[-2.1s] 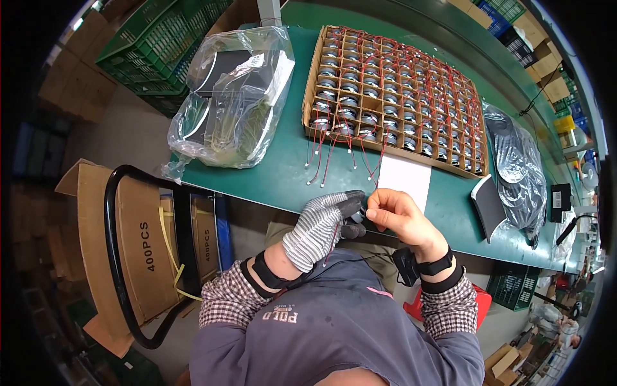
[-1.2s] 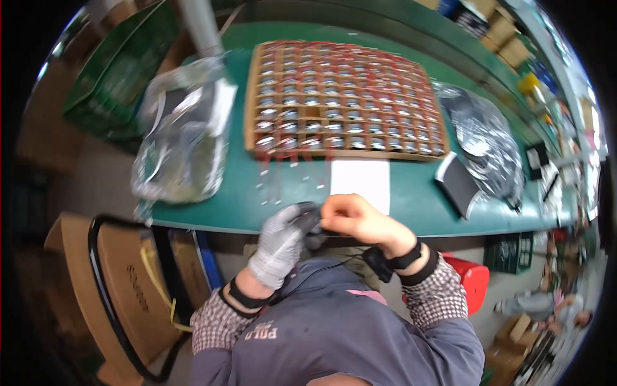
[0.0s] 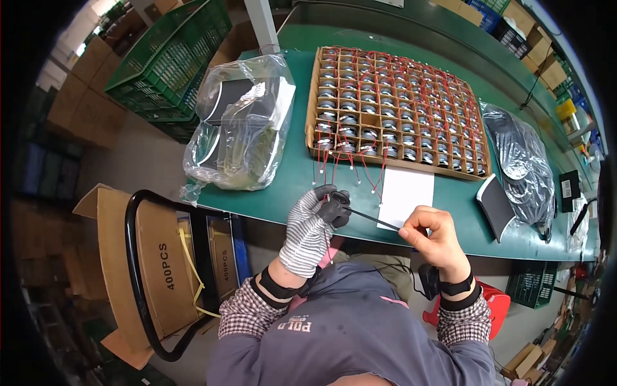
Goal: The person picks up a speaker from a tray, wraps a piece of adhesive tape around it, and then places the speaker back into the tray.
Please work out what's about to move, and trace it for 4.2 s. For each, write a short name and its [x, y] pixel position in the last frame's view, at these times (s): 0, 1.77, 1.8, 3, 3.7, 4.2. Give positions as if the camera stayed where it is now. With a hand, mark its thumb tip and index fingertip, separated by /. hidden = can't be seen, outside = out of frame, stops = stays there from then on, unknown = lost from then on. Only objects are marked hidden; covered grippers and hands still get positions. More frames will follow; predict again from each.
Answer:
small round speaker with red wires: [338, 205] [345, 224] [345, 223] [293, 230] [290, 237] [282, 247]
black adhesive tape strip: [371, 218] [339, 206] [338, 206] hidden hidden hidden
left hand: [332, 205]/[332, 187] [331, 217]/[352, 209] [332, 218]/[353, 209] [308, 230]/[280, 203] [304, 236]/[269, 213] [299, 248]/[268, 227]
right hand: [403, 232]/[409, 234] [343, 203]/[353, 203] [342, 204]/[352, 204] [303, 210]/[318, 215] unknown

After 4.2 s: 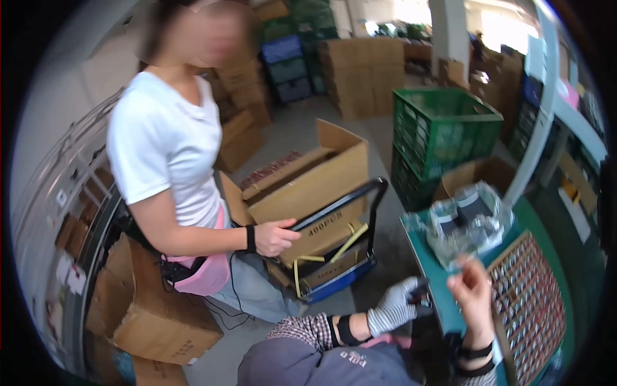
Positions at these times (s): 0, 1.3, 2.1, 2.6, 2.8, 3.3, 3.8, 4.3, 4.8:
small round speaker with red wires: [422, 298] [426, 291] [433, 291] [447, 302] [442, 302] [492, 299] [510, 293] stops
left hand: [429, 308]/[430, 282] [430, 303]/[432, 272] [438, 302]/[437, 274] [452, 316]/[454, 284] [451, 308]/[451, 289] [492, 315]/[499, 298] [509, 296]/[508, 281] [506, 305]/[510, 291] [479, 319]/[488, 311]
right hand: [449, 281]/[456, 267] [439, 294]/[438, 298] [447, 293]/[448, 292] [459, 294]/[456, 280] [458, 293]/[455, 279] [514, 334]/[515, 329] [518, 337]/[518, 334] [529, 309]/[531, 304] [524, 309]/[523, 307]

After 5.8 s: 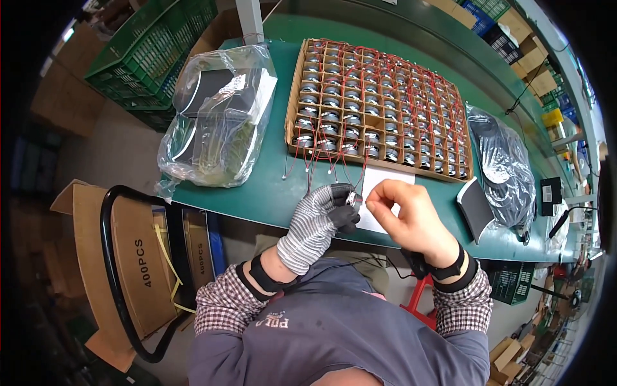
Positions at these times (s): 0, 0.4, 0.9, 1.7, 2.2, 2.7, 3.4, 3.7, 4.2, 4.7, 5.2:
small round speaker with red wires: [352, 201] [335, 208] [323, 220] [322, 214] [316, 215] [319, 214] [319, 216] [343, 232] [378, 228] [371, 224] [368, 220]
white backing sheet: [385, 196] [385, 196] [432, 92] [393, 16] [393, 16] [393, 16] [393, 16] [393, 16] hidden hidden hidden
black sheet of adhesive strips: [474, 208] [474, 208] [472, 206] [468, 201] [465, 204] [467, 204] [436, 213] [387, 221] [389, 221] [386, 224] [386, 226]
left hand: [350, 212]/[349, 191] [325, 205]/[332, 194] [311, 216]/[325, 207] [323, 226]/[331, 200] [316, 225]/[324, 200] [321, 219]/[326, 195] [319, 223]/[320, 203] [345, 242]/[347, 217] [384, 243]/[387, 217] [376, 238]/[376, 215] [375, 233]/[374, 211]
right hand: [373, 207]/[376, 206] [384, 229]/[390, 212] [451, 109]/[443, 102] [465, 210]/[477, 204] [460, 207]/[481, 188] [470, 204]/[482, 196] [461, 195]/[464, 196] [409, 211]/[414, 213] [384, 192]/[386, 184] [376, 190]/[380, 186] [376, 188]/[381, 186]

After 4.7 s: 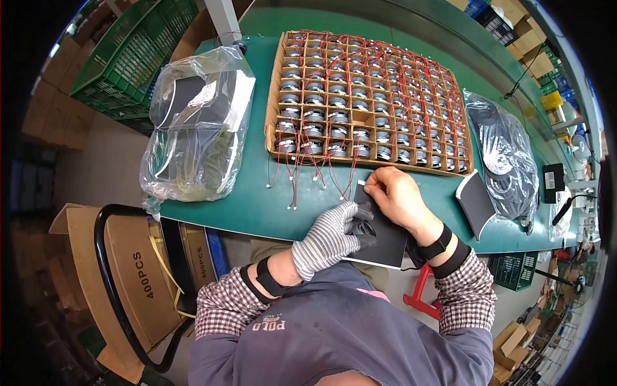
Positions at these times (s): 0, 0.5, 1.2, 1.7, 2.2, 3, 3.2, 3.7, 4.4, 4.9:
small round speaker with red wires: [364, 228] [361, 223] [357, 214] [348, 221] [343, 227] [341, 228] [341, 228] [330, 220] [312, 210] [318, 207]
black adhesive tape strip: hidden hidden [472, 187] [360, 218] [352, 223] [349, 224] [348, 223] [355, 218] [347, 209] [351, 209]
left hand: [371, 243]/[370, 218] [369, 237]/[368, 213] [364, 224]/[361, 203] [338, 205]/[352, 201] [333, 209]/[344, 209] [331, 211]/[344, 214] [330, 211]/[342, 213] [343, 228]/[338, 205] [322, 216]/[301, 189] [305, 208]/[315, 190]
right hand: [369, 190]/[373, 186] [369, 188]/[374, 185] [489, 178]/[480, 179] [364, 222]/[369, 226] [355, 227]/[364, 228] [353, 227]/[360, 228] [351, 228]/[359, 228] [373, 210]/[379, 213] [376, 215]/[388, 216] [379, 208]/[386, 210]

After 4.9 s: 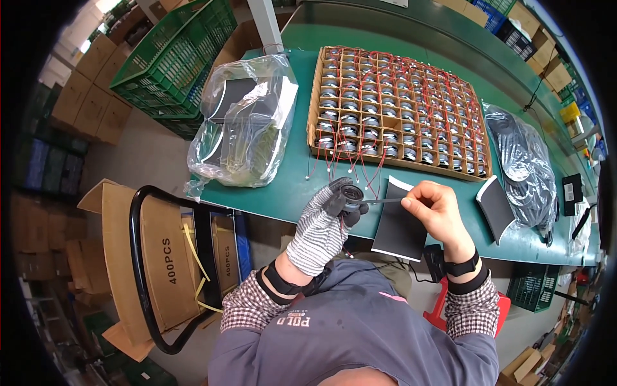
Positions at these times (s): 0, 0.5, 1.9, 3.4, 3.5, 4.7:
small round speaker with red wires: [351, 196] [366, 217] [350, 211] [387, 191] [383, 187] hidden
black adhesive tape strip: [380, 201] [372, 197] [364, 210] hidden hidden hidden
left hand: [339, 194]/[348, 182] [360, 216]/[368, 192] [366, 223]/[340, 178] [393, 185]/[388, 163] [393, 183]/[388, 161] [390, 135]/[386, 123]
right hand: [405, 202]/[411, 205] [376, 194]/[382, 195] [366, 212]/[373, 218] [406, 139]/[399, 129] [411, 127]/[407, 119] [427, 127]/[426, 121]

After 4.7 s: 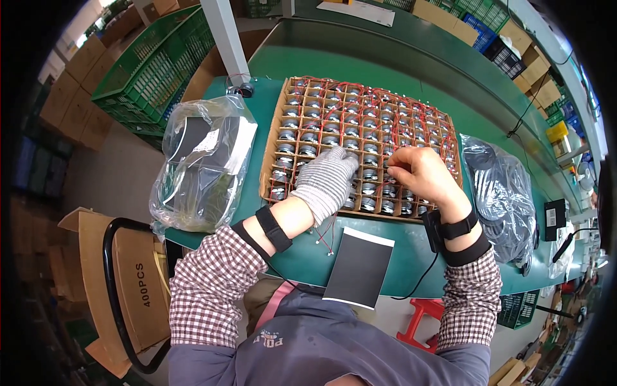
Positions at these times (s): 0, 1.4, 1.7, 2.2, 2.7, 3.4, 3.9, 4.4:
small round speaker with red wires: [370, 160] [337, 251] [325, 254] [323, 265] [336, 269] [338, 268] [335, 263] [331, 267]
black sheet of adhesive strips: [359, 268] [359, 268] [359, 268] [359, 268] [359, 268] [356, 270] [357, 275] [352, 282]
black adhesive tape strip: hidden hidden hidden hidden hidden hidden [429, 237] [341, 263]
left hand: [352, 179]/[349, 165] [345, 267]/[348, 232] [325, 260]/[332, 240] [319, 255]/[330, 250] [334, 252]/[346, 250] [339, 263]/[346, 254] [333, 254]/[342, 249] [322, 254]/[339, 245]
right hand: [393, 171]/[392, 164] [361, 245]/[362, 242] [352, 282]/[354, 275] [355, 255]/[360, 246] [355, 238]/[358, 231] [359, 239]/[365, 236] [428, 239]/[426, 238] [345, 267]/[352, 272]

